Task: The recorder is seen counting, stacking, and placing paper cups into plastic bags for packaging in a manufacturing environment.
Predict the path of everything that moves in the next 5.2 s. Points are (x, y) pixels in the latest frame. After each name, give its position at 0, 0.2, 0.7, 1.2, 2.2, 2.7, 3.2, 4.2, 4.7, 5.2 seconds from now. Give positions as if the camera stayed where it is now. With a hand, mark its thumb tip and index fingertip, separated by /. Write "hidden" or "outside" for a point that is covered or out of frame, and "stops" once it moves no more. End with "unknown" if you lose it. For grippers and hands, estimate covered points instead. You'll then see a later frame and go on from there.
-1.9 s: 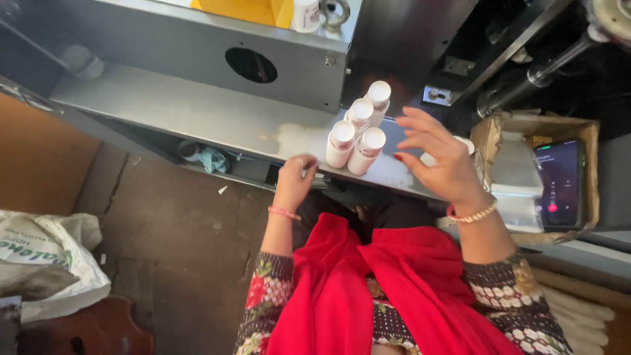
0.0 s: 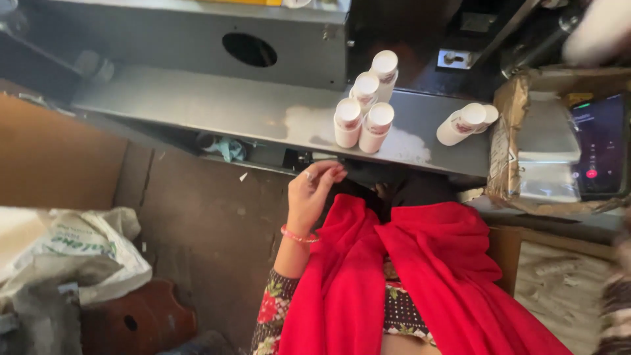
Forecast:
tall stack of white paper cups: hidden (383, 181) (394, 195) (401, 143) (398, 139) (409, 132) (393, 98) stops
stack of white paper cups: (460, 124) (460, 124) (460, 124) (460, 124) hidden hidden (428, 148) (392, 138) stops
left hand: (331, 172)/(336, 166) (308, 172)/(330, 162) (345, 175)/(365, 179) (359, 173)/(367, 178) (384, 160)/(388, 172) (389, 159)/(390, 176) (394, 169)/(388, 170) (346, 185)/(344, 186) (342, 188)/(340, 189) (344, 188)/(345, 189)

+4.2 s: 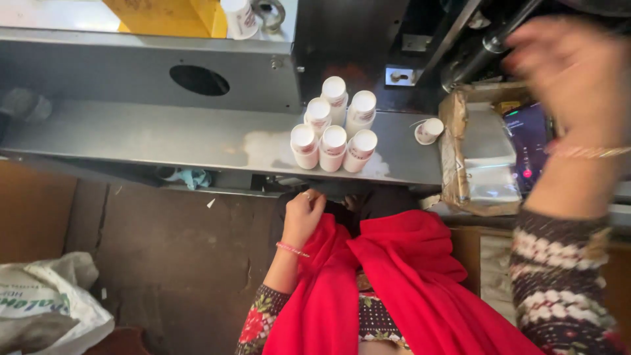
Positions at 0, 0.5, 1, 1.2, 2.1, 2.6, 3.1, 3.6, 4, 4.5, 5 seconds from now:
short stack of white paper cups: hidden hidden hidden (381, 171) (343, 149) (345, 149) (346, 142) (381, 132) (348, 148) (373, 130) (386, 121)
left hand: (323, 197)/(321, 198) (319, 199)/(317, 201) (321, 199)/(323, 200) (333, 197)/(343, 200) (337, 185)/(343, 172) (339, 182)/(351, 161) (345, 176)/(351, 160) (339, 208)/(344, 194) (343, 216)/(346, 208) (340, 217)/(341, 208) (344, 218)/(346, 211)

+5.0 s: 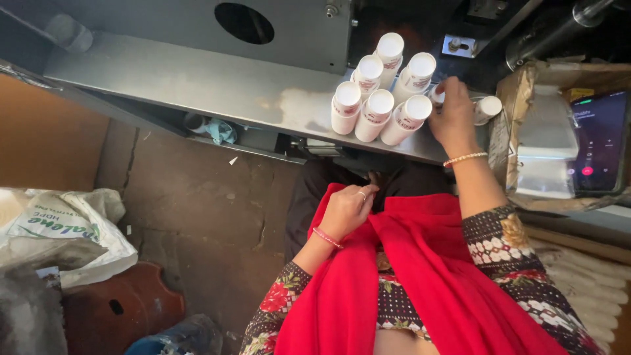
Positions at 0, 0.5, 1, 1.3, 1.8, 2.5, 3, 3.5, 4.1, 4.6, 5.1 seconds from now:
stack of white paper cups: (405, 120) (405, 120) (405, 120) (405, 120) (405, 120) (405, 120) (405, 120) (405, 120) (407, 207) (399, 231) (598, 257)
clear plastic bag: hidden hidden (539, 116) (558, 139) (407, 202) (389, 225) (397, 218) (481, 116) (407, 214) (397, 238) (598, 257)
left hand: (372, 196)/(375, 189) (366, 197)/(368, 190) (370, 199)/(372, 194) (362, 193)/(365, 187) (362, 167)/(382, 179) (380, 184)/(382, 170) (392, 194)/(386, 202) (377, 134)/(382, 130) (385, 145)/(385, 138) (413, 219)/(410, 197) (374, 174)/(376, 170)
right hand: (430, 104)/(439, 91) (519, 99)/(517, 95) (532, 132)/(535, 134) (583, 114)/(573, 112) (411, 189)/(402, 188) (386, 187)/(385, 180) (390, 177)/(394, 176) (436, 103)/(441, 98) (404, 150)/(404, 146) (416, 197)/(425, 191) (567, 196)/(570, 195)

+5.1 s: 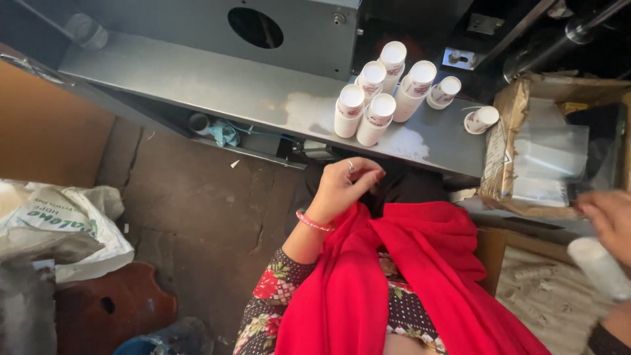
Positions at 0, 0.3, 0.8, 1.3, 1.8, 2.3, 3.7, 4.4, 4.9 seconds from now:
tall stack of white paper cups: (414, 91) (414, 91) (406, 125) stops
clear plastic bag: hidden hidden hidden hidden (542, 135) (530, 123) (406, 209) (405, 215) (441, 147)
left hand: (379, 176)/(382, 173) (377, 179)/(379, 176) (365, 177)/(367, 176) (357, 176)/(358, 174) (359, 178)/(360, 177) (359, 179)/(361, 178) (378, 182)/(377, 187) (392, 188)/(385, 203) (392, 137)/(398, 137)
right hand: (569, 206)/(572, 205) (429, 120)/(447, 100) (401, 150)/(405, 126) (515, 119)/(517, 113) (555, 128)/(557, 129) (537, 126)/(540, 124) (415, 198)/(406, 202) (397, 187)/(399, 185) (434, 116)/(433, 112)

